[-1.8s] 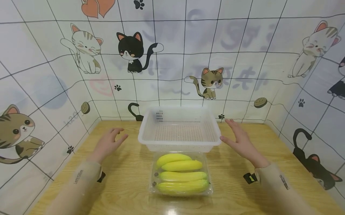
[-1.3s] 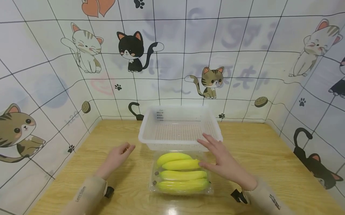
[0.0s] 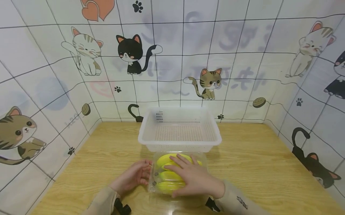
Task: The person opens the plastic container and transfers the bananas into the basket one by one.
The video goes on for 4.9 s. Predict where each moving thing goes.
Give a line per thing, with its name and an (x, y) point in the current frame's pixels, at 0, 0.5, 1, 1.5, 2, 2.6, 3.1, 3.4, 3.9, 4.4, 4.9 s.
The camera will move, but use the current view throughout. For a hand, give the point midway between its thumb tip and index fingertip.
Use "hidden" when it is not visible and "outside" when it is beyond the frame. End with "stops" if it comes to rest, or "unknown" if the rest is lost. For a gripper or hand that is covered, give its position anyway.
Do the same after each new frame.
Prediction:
left hand: (153, 166) (154, 167) (154, 168) (154, 170) (154, 172) stops

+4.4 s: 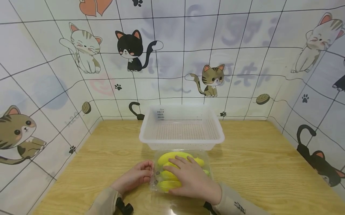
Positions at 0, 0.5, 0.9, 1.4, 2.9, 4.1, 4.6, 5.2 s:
right hand: (168, 180) (168, 180) (168, 180) (169, 180) (168, 181) (170, 181) (171, 175) (173, 174)

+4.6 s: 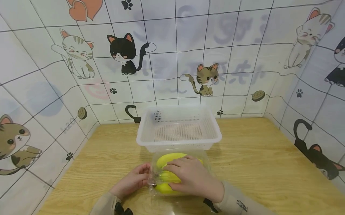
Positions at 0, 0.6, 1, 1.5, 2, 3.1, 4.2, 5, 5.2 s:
right hand: (168, 177) (170, 176) (173, 173) (179, 165) (180, 165) (181, 165) (182, 152) (190, 139) (191, 138)

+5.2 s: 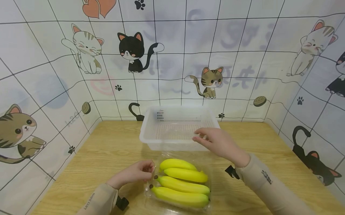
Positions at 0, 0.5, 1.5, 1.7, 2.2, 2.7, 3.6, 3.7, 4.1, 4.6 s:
clear plastic clamshell container: (181, 175) (181, 178) (187, 181) (188, 182) (190, 183) (190, 183) (188, 185) (188, 185) (187, 183) (187, 181)
left hand: (154, 175) (156, 173) (158, 169) (159, 168) (161, 165) (162, 161) (161, 157) stops
right hand: (196, 138) (205, 137) (220, 149) (224, 155) (228, 165) (228, 174) (227, 180) (226, 180) stops

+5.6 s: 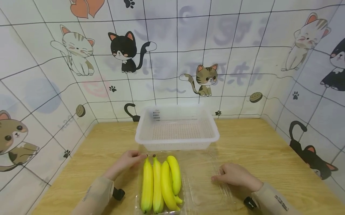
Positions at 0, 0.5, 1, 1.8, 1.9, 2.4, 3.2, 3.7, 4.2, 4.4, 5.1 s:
right hand: (221, 179) (221, 179) (220, 176) (220, 176) (220, 176) (220, 176) (203, 158) (175, 162) (168, 174) (167, 176) (167, 181)

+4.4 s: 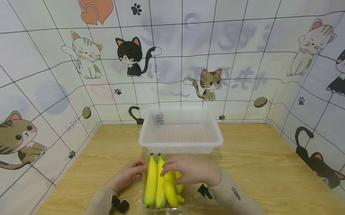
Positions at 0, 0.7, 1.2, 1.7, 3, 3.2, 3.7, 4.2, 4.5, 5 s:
yellow banana: (169, 185) (169, 185) (169, 185) (169, 185) (164, 184) (163, 183) (159, 183) (155, 183) (155, 185) (158, 187)
right hand: (170, 179) (169, 184) (171, 185) (171, 185) (167, 180) (165, 179) (161, 177) (157, 178) (158, 180) (160, 184)

